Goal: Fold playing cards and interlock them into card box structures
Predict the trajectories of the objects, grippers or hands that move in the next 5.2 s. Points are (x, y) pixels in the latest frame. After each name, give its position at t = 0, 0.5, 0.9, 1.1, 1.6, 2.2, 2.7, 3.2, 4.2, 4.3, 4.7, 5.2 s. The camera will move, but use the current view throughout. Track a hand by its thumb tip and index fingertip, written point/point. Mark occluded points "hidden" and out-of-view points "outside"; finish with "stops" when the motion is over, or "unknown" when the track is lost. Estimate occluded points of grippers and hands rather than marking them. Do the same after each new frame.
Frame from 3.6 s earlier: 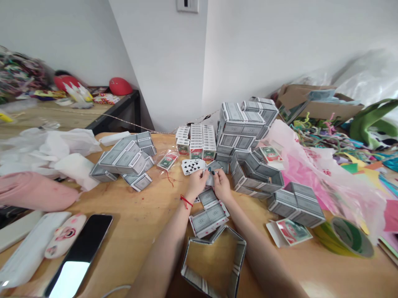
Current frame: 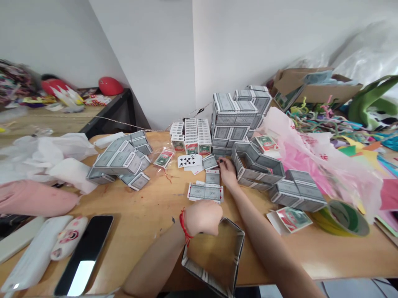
flat panel of interlocked cards: (206, 190) (206, 190) (206, 190) (206, 190) (206, 190) (212, 185) (197, 161) (192, 169) (192, 177) (195, 177) (196, 177) (197, 179)
heart-shaped ring of folded cards: (214, 254) (193, 213) (167, 182) (165, 179) (159, 175) stops
black-suit playing card: (195, 190) (195, 190) (195, 190) (195, 190) (195, 190) (195, 190) (195, 190) (202, 185) (218, 174) (220, 173) (222, 174) (223, 177)
left hand: (215, 231)/(211, 227) (195, 189)/(202, 194) (171, 164)/(174, 164) (168, 160)/(170, 160) (188, 162)/(193, 157) (214, 179)/(214, 180) (193, 158)/(195, 156) (191, 162)/(191, 160) (193, 170)/(197, 163) (194, 170)/(199, 163) (196, 170)/(201, 165) (198, 171)/(202, 169)
right hand: (221, 162)/(219, 159) (212, 171)/(216, 160) (216, 172)/(213, 163) (217, 172)/(212, 163) (215, 169)/(213, 160) (226, 160)/(218, 157) (218, 173)/(215, 174) unknown

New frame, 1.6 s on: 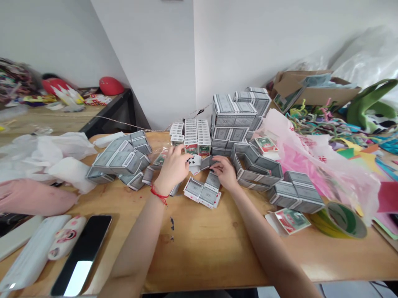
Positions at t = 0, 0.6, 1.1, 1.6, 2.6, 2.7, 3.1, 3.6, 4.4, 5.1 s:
flat panel of interlocked cards: (203, 191) (211, 185) (197, 162) (192, 169) (191, 177) (194, 177) (195, 178) stops
black-suit playing card: (196, 186) (196, 186) (196, 186) (202, 182) (214, 173) (216, 172) (219, 174) stops
left hand: (187, 162)/(192, 158) (213, 180)/(213, 181) (192, 159)/(194, 156) (190, 163)/(190, 161) (192, 171)/(196, 163) (193, 170)/(198, 163) (195, 170)/(200, 166) (198, 172)/(201, 170) (196, 171)/(202, 165) (198, 172)/(203, 170)
right hand: (214, 170)/(212, 161) (225, 160)/(217, 158) (217, 173)/(215, 174) unknown

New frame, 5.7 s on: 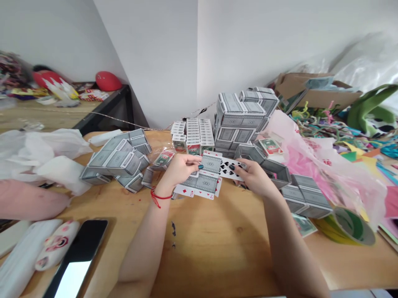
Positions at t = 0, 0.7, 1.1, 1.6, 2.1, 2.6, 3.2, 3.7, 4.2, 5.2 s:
flat panel of interlocked cards: (202, 177) (203, 176) (205, 178) (206, 179) (210, 175) (211, 161) (214, 146) (209, 150) (206, 161) (211, 166)
black-suit playing card: (231, 169) (227, 166) (228, 168) (229, 170) (230, 168) (228, 162) (235, 160) (232, 161) (225, 176) (228, 177)
left hand: (199, 168)/(204, 160) (200, 167)/(203, 159) (203, 169)/(208, 162) (206, 170)/(210, 164) (212, 171)/(213, 165) (204, 160)/(209, 162) (214, 161)/(211, 157) (223, 165)/(218, 167) (214, 173)/(211, 175) (208, 175)/(211, 172)
right hand: (231, 168)/(231, 172) (229, 164)/(231, 170) (226, 165)/(228, 170) (224, 166)/(225, 170) (231, 164)/(230, 172) (234, 159)/(225, 154) (229, 161)/(232, 151) (222, 162)/(225, 166) (218, 175)/(220, 179) (224, 178)/(225, 181)

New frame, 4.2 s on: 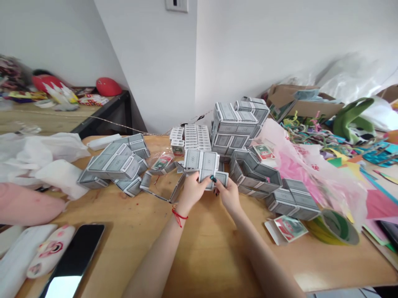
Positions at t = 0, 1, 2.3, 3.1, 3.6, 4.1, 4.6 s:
flat panel of interlocked cards: (204, 166) (208, 170) (206, 175) stops
left hand: (211, 177)/(208, 179) (206, 179)/(208, 176) (206, 183)/(209, 182) stops
right hand: (215, 179)/(217, 183) (221, 182)/(221, 185) stops

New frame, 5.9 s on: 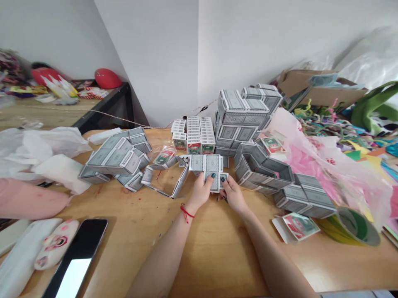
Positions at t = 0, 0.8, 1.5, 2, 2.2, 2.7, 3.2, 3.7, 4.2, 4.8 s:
flat panel of interlocked cards: (208, 169) (208, 165) (209, 168) (213, 170) (214, 170) (221, 168) (217, 172) (219, 173) (216, 176) (200, 162)
black-suit playing card: (223, 180) (221, 180) (217, 190) (219, 190) (220, 190) hidden hidden hidden hidden hidden
black-suit playing card: (185, 161) (185, 161) (185, 161) (185, 161) (185, 161) (185, 161) (185, 161) (188, 158) (190, 159) (203, 165)
left hand: (215, 176)/(215, 175) (213, 178)/(210, 187) (211, 179)/(211, 183) (213, 179)/(212, 185) (214, 178)/(213, 187) (222, 184)/(221, 173) (213, 184)/(215, 177) (212, 183)/(214, 175) (212, 183)/(214, 180) (207, 173)/(210, 170)
right hand: (221, 179)/(219, 182) (218, 189)/(222, 174) (217, 186)/(215, 181) (219, 184)/(217, 185) (222, 184)/(221, 188) (220, 190)/(218, 184) (213, 178)/(210, 175) (197, 169)/(189, 163) (201, 170)/(196, 167) (218, 162)/(215, 159)

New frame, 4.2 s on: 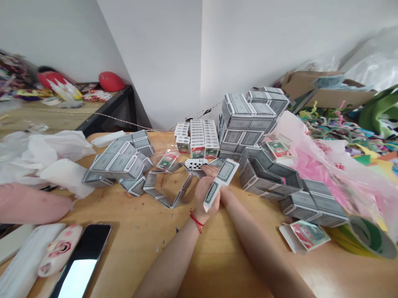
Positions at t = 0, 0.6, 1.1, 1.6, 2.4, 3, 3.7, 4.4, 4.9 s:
flat panel of interlocked cards: (221, 181) (204, 166) (212, 165) (209, 166) (206, 163) (205, 164) (204, 162) (210, 166) (213, 168)
black-suit playing card: (195, 165) (210, 171) (224, 177) (228, 183) (229, 184) (227, 182) (226, 182) (223, 185) (225, 187)
left hand: (217, 188)/(219, 186) (211, 178)/(214, 174) (211, 175)/(206, 164) (201, 171)/(204, 169) (199, 171)/(200, 169) (198, 170)/(199, 167) (198, 170)/(198, 166) (206, 173)/(202, 165) (208, 175)/(204, 166)
right hand: (205, 174)/(200, 171) (223, 166)/(219, 163) (228, 179)/(233, 168) (233, 182)/(234, 184) (233, 182)/(233, 185) (231, 182)/(231, 185) (229, 182)/(227, 183) (226, 184)/(228, 189) (227, 185)/(229, 189)

